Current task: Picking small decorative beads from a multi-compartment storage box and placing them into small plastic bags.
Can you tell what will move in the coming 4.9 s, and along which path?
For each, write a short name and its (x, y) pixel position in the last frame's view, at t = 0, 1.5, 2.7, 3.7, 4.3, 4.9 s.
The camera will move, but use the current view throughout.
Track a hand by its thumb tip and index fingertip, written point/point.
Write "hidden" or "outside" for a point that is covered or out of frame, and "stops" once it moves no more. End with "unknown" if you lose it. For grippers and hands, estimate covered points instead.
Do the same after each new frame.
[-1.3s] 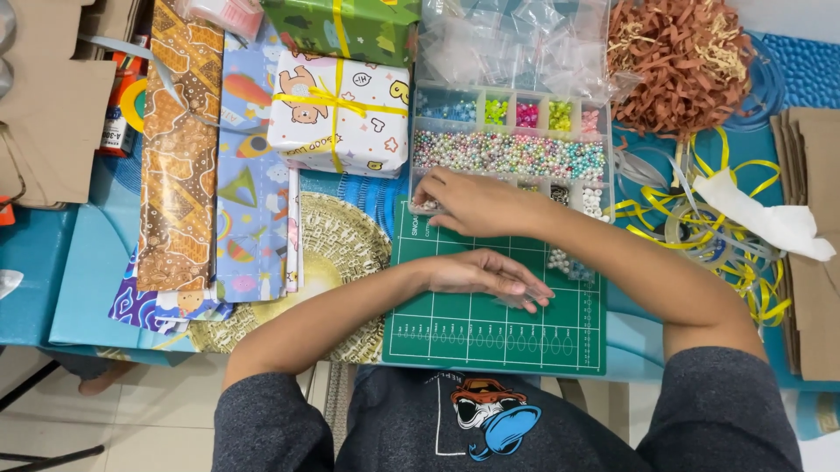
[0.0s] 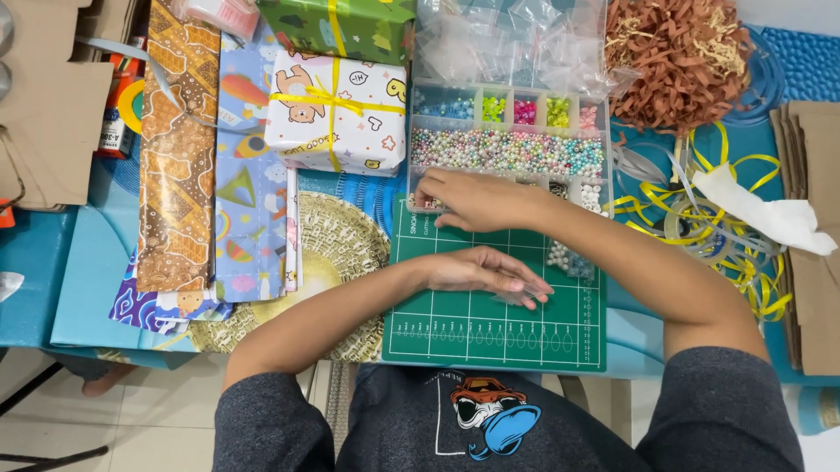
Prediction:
small clear plastic bag: (514, 291) (514, 291) (516, 264) (519, 254) stops
pinch of white letter beads: hidden (432, 207) (530, 202) (543, 229) (537, 232) (552, 222)
left hand: (523, 288)/(549, 289) (523, 288)/(550, 290) (519, 248)/(541, 249) (519, 237)/(537, 241) stops
right hand: (439, 228)/(426, 200) (424, 219)/(428, 205) (524, 203)/(521, 190) (542, 228)/(536, 218) (540, 230)/(535, 224) (557, 222)/(541, 205)

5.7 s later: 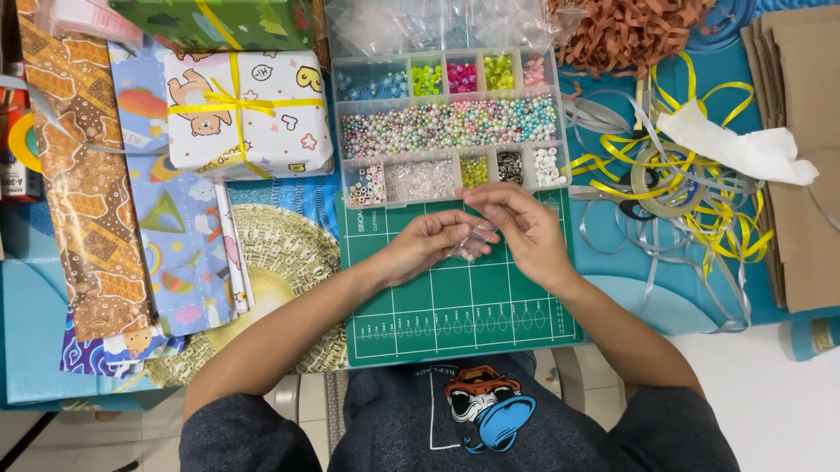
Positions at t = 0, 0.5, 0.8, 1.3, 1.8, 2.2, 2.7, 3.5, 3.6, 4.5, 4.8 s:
small clear plastic bag: (470, 244) (465, 239) (466, 239) (466, 240) (469, 244) (468, 245) (455, 222) (448, 251) stops
left hand: (470, 227)/(490, 226) (464, 219)/(483, 218) (464, 219)/(481, 219) (464, 220)/(483, 220) (467, 223)/(487, 222) (465, 224)/(488, 223) (446, 202)/(473, 198) (449, 233)/(468, 227) stops
right hand: (488, 204)/(469, 199) (490, 211)/(470, 206) (488, 213)/(466, 201) (484, 218)/(460, 198) (487, 218)/(461, 183) (489, 218)/(462, 187) (484, 224)/(481, 215) (474, 230)/(472, 224) (475, 231)/(470, 226) (470, 228)/(474, 210) (469, 229)/(471, 211)

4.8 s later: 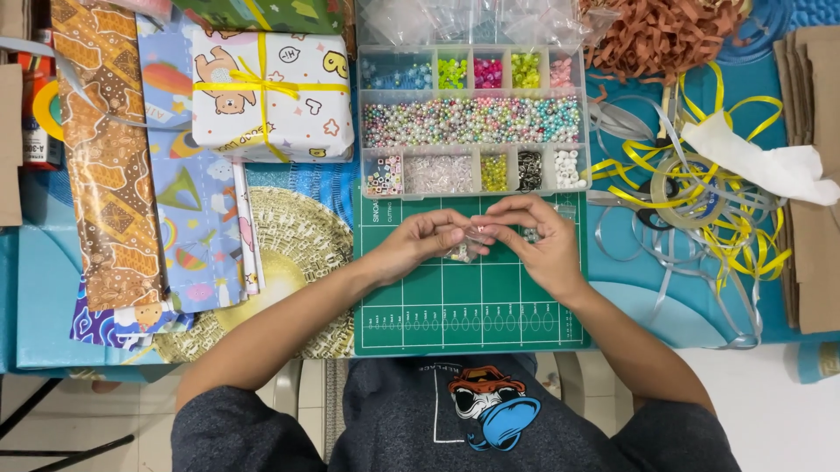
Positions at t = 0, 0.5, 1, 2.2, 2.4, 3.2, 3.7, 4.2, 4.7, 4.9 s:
small clear plastic bag: (463, 246) (467, 265) (461, 266) (458, 265) (458, 266) (457, 246) stops
pinch of white letter beads: hidden hidden hidden hidden (390, 190) (463, 201) (475, 226) stops
left hand: (464, 232)/(480, 229) (464, 249)/(489, 248) (462, 249)/(489, 250) (461, 249)/(487, 248) (461, 250)/(487, 248) (456, 227)/(480, 222) (459, 228)/(478, 229) stops
right hand: (486, 228)/(489, 210) (433, 191)/(423, 173) (398, 203)/(386, 178) (396, 210)/(387, 190) (391, 211)/(390, 192) (468, 200)/(456, 192) (483, 223)/(471, 216) (483, 218)/(475, 209) stops

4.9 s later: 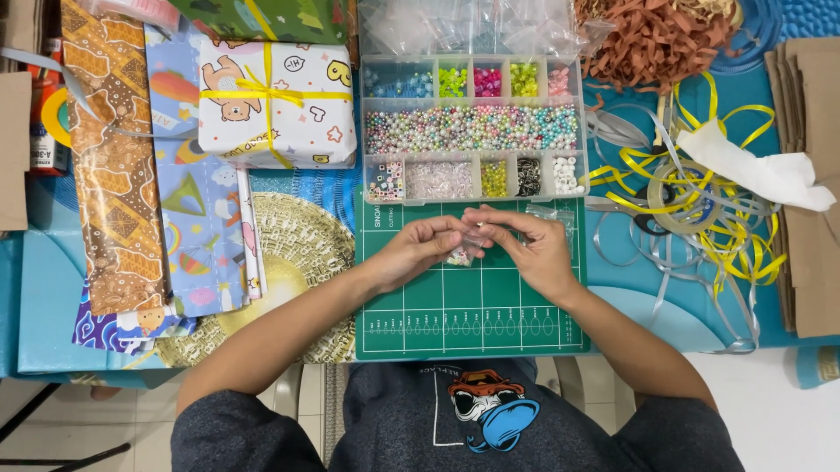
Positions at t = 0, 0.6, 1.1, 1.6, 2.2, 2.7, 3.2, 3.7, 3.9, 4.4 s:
small clear plastic bag: (462, 250) (463, 250) (463, 251) (463, 250) (462, 251) (459, 250) (464, 260) (524, 245) (529, 238) (525, 247)
left hand: (463, 232)/(476, 232) (463, 232)/(479, 231) (466, 237)/(483, 233) (468, 241)/(484, 226) (464, 234)/(482, 233) (465, 231)/(480, 232) (474, 253)/(486, 220) (471, 259)/(485, 224) (470, 256)/(484, 231) (468, 242)/(484, 230)
right hand: (480, 225)/(470, 214) (484, 229)/(466, 218) (485, 224)/(470, 204) (476, 231)/(457, 212) (480, 229)/(464, 208) (478, 234)/(457, 216) (480, 250)/(478, 227) (541, 240)/(540, 227) (545, 231)/(548, 223) (522, 155)/(527, 147)

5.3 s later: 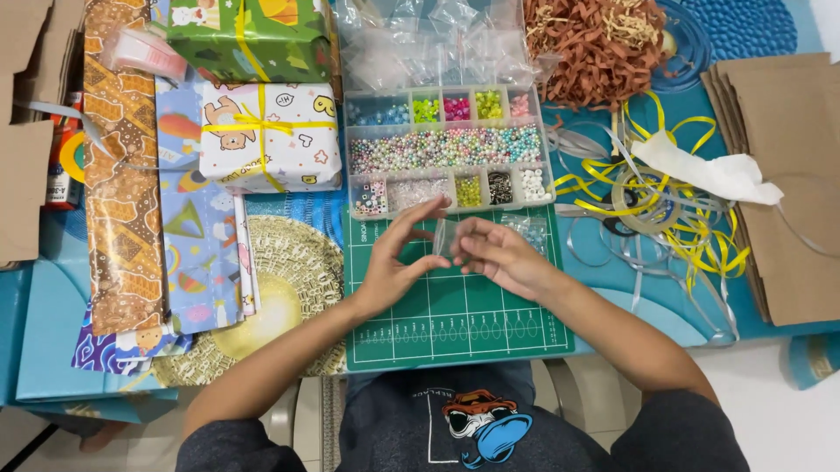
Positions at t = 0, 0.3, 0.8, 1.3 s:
small clear plastic bag: (445, 240) (448, 248) (438, 241) (451, 258)
left hand: (455, 261)/(441, 196) (457, 272)/(453, 222) (446, 257)/(441, 215) (454, 279)/(461, 251)
right hand: (465, 242)/(453, 236) (455, 259)/(444, 253) (471, 254)/(464, 253) (459, 266)/(458, 250)

